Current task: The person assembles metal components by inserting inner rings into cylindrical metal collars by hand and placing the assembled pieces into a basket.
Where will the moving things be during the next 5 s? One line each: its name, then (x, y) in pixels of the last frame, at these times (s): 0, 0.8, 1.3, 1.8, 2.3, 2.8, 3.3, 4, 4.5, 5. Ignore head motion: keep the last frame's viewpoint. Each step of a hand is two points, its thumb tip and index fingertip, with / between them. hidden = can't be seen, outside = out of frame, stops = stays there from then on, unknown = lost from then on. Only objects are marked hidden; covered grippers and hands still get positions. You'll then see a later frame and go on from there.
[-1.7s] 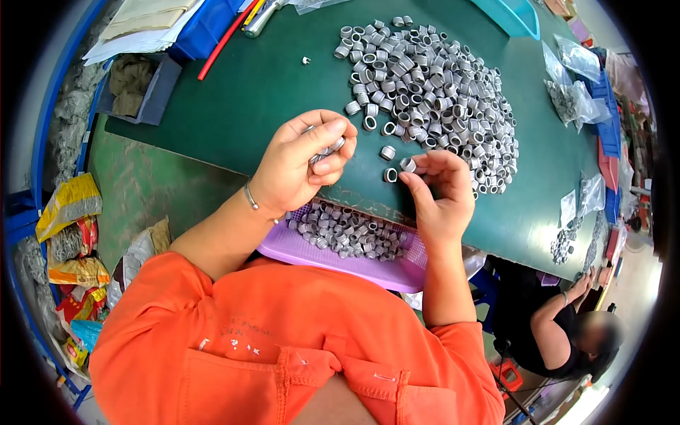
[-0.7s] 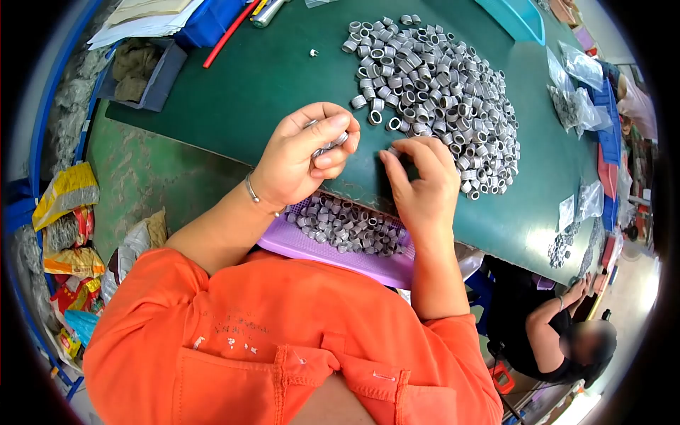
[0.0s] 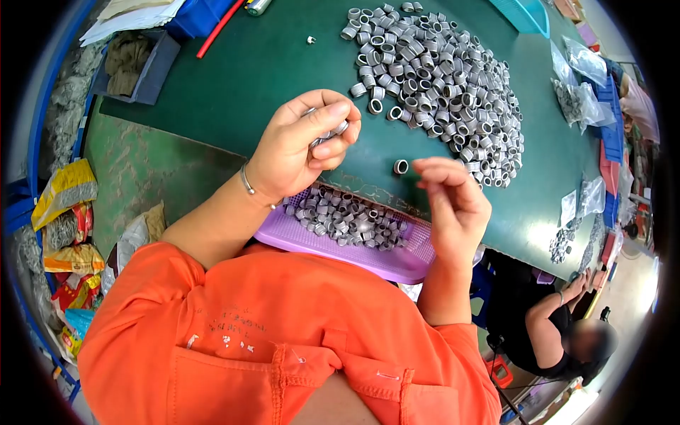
bunch of metal collars: (329, 132) (331, 132) (331, 132) (333, 133) (333, 134) (334, 135) (336, 134) (338, 156) (323, 140) (322, 142)
silver metal collar: (401, 167) (373, 211) hidden hidden hidden hidden hidden hidden hidden hidden
silver metal collar: hidden hidden hidden hidden (453, 189) (427, 218) hidden hidden hidden hidden
silver metal collar: hidden hidden hidden (424, 191) (424, 191) (424, 191) (428, 203) (415, 206) (351, 131) (350, 133)
silver metal collar: hidden hidden hidden (412, 179) (412, 179) (412, 179) (412, 179) (412, 179) (411, 180) (414, 199)
left hand: (335, 104)/(352, 114) (335, 104)/(352, 114) (337, 103)/(350, 114) (336, 103)/(354, 116) (337, 104)/(355, 116) (337, 104)/(356, 114) (340, 105)/(358, 118) (377, 173)/(380, 156) (358, 139)/(366, 136) (358, 141)/(365, 135)
right hand: (426, 184)/(425, 175) (397, 219)/(387, 219) (385, 154)/(378, 126) (464, 187)/(462, 162) (450, 196)/(463, 174) (432, 222)/(443, 219) (421, 209)/(434, 197) (411, 217)/(416, 192) (413, 187)/(421, 176) (404, 206)/(434, 196)

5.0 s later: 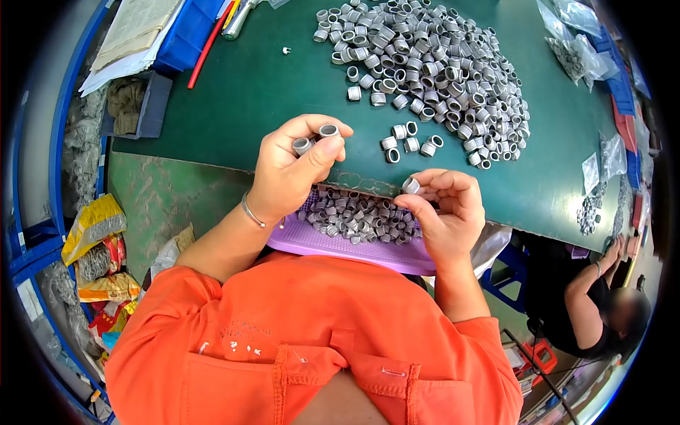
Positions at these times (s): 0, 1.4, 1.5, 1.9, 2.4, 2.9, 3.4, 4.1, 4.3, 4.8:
bunch of metal collars: (303, 146) (306, 149) (305, 146) (298, 133) (267, 111) (263, 116) (259, 114) stops
silver metal collar: (328, 132) (332, 137) (331, 134) (319, 118) (303, 110) (288, 102) (273, 95) stops
silver metal collar: (393, 156) (401, 168) (412, 172) (415, 184) hidden hidden hidden hidden hidden hidden
left hand: (335, 137)/(346, 130) (339, 145)/(345, 136) (337, 142)/(345, 133) (328, 124)/(339, 121) (287, 96)/(297, 97) (282, 102)/(292, 99) stops
right hand: (402, 195)/(431, 180) (404, 175)/(421, 153) (415, 177)/(417, 143) (421, 192)/(426, 182) (355, 124)/(354, 113) (335, 125)/(343, 112) (402, 143)/(399, 129) (402, 200)/(393, 193) (378, 197)/(373, 181) (395, 158)/(392, 140)

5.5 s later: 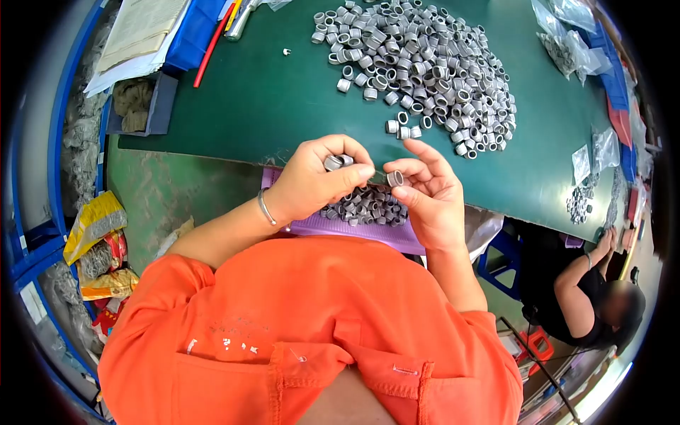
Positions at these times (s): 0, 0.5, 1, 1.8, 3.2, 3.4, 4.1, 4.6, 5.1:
bunch of metal collars: (337, 163) (342, 182) (317, 115) (341, 149) (334, 136) (331, 137) stops
silver metal collar: (415, 132) (415, 135) (423, 165) (402, 168) hidden hidden hidden hidden hidden
silver metal collar: (404, 132) (404, 132) (404, 132) (404, 132) (404, 132) (399, 133) (394, 176) hidden hidden
silver metal collar: (403, 117) (403, 117) (403, 117) (403, 117) (403, 117) (403, 117) (403, 117) (402, 131) (410, 156)
left hand: (365, 168)/(368, 165) (362, 162)/(367, 168) (349, 115)/(347, 115) (367, 151)/(379, 146) (341, 109)/(349, 111) (336, 110)/(344, 109) unknown
right hand: (396, 188)/(408, 142) (418, 140)/(418, 128) (428, 169)/(424, 153) (407, 174)/(407, 158) (414, 153)/(413, 138) (407, 142)/(409, 129) (415, 169)/(408, 158) (406, 137)/(404, 124) (417, 163)/(419, 145)

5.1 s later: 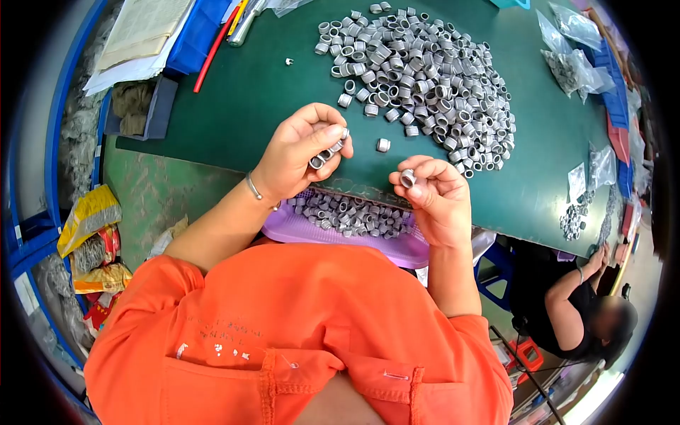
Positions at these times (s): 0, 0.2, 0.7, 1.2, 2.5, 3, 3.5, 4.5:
silver metal collar: (382, 145) (382, 145) (389, 150) (404, 168) hidden hidden hidden hidden
silver metal collar: hidden hidden hidden hidden (427, 151) (427, 165) (420, 196) hidden
right hand: (414, 184)/(417, 167) (410, 192)/(415, 179) (387, 158)/(390, 141) (408, 171)/(405, 154) (445, 157)/(446, 146) (426, 174)/(439, 152) (422, 192)/(426, 187) (413, 176)/(447, 149)

